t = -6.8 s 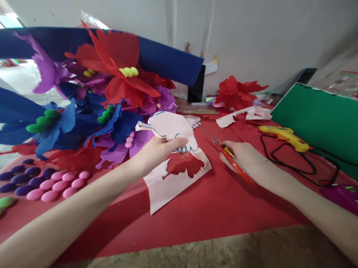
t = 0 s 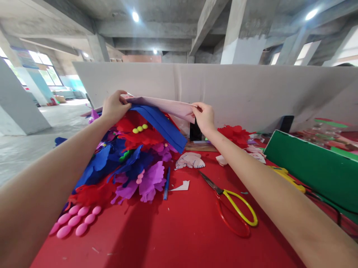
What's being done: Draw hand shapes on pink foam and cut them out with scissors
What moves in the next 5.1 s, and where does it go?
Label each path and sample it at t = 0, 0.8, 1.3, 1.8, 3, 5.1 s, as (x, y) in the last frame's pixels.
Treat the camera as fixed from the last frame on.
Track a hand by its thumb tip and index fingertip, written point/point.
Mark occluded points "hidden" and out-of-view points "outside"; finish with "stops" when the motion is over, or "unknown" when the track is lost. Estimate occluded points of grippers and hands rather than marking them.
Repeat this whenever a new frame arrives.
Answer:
long pale pink foam strip: (162, 105) (175, 77) (209, 158) (222, 182) outside outside
right hand: (192, 107)/(188, 108) (228, 83)/(224, 82) (246, 138)/(233, 151) (231, 118)/(225, 121) (216, 231)/(214, 201) outside

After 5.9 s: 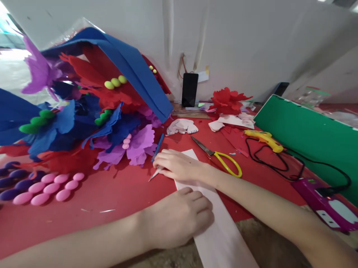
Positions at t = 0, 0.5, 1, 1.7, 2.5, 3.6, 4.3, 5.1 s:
scissors with red and yellow handles: (219, 159) (219, 159) (219, 159) (212, 158) (225, 148) stops
small pointed pink foam scrap: (155, 174) (180, 141) (227, 121) hidden hidden hidden hidden hidden
blue marker pen: (158, 147) (158, 147) (158, 147) (158, 147) (158, 147) (190, 134) (176, 137) (215, 164)
translucent blue marker cap: (154, 158) (154, 158) (154, 158) (154, 158) (154, 158) (183, 133) (170, 140) (178, 151)
left hand: (204, 222)/(210, 221) (200, 217)/(207, 190) (201, 219)/(206, 190) unknown
right hand: (158, 170)/(156, 169) (184, 141)/(179, 141) (220, 125)/(221, 123) (222, 168)/(214, 154) (165, 149)/(157, 141) (189, 136)/(184, 134) (172, 138)/(173, 134) (197, 161)/(199, 156)

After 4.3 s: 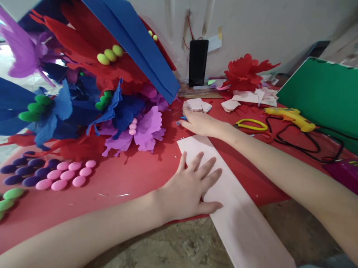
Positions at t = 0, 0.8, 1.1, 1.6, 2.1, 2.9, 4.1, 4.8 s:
blue marker pen: (185, 119) (236, 145) (224, 153) (217, 164) (217, 164) (216, 155) (220, 149) (226, 150)
translucent blue marker cap: (179, 123) (189, 134) stops
left hand: (223, 209)/(220, 171) (233, 235)/(222, 172) (234, 232)/(221, 176) (222, 216)/(224, 191) (221, 216)/(226, 190) (219, 213)/(226, 190) stops
right hand: (180, 121)/(182, 117) (213, 144)/(214, 138) (209, 150)/(205, 149) (202, 166)/(202, 163) (200, 165)/(201, 163) (203, 154)/(203, 153) (207, 145)/(210, 145) (214, 145)/(217, 145)

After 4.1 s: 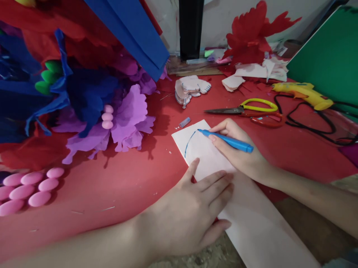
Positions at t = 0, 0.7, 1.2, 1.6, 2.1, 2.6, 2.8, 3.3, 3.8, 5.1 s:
blue marker pen: (227, 140) (235, 141) (250, 138) (244, 142) (248, 146) (253, 147) (252, 152) (259, 155) (271, 156) (264, 155)
right hand: (210, 136)/(213, 136) (218, 135)/(221, 135) (228, 128)/(232, 132) (223, 136)/(227, 139) (225, 138)/(231, 142) (232, 140)/(238, 145) (229, 143)/(236, 150) (234, 145)/(243, 153) (241, 148)/(249, 157) (234, 150)/(246, 158)

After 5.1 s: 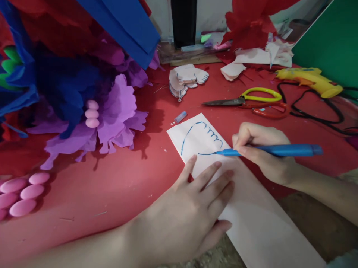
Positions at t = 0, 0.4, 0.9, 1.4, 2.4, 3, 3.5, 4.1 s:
blue marker pen: (270, 151) (275, 145) (251, 137) (239, 133) (262, 153) (274, 164) (283, 155) (284, 158)
left hand: (232, 225)/(234, 187) (233, 225)/(233, 189) (230, 224)/(235, 188) (232, 227)/(232, 183) (239, 248)/(234, 187) (240, 244)/(234, 186) (235, 236)/(242, 196) (232, 231)/(244, 198)
right hand: (235, 146)/(248, 155) (241, 141)/(251, 150) (223, 131)/(219, 129) (220, 137)/(219, 122) (230, 147)/(236, 153) (239, 157)/(251, 168) (243, 151)/(254, 161) (241, 151)/(239, 157)

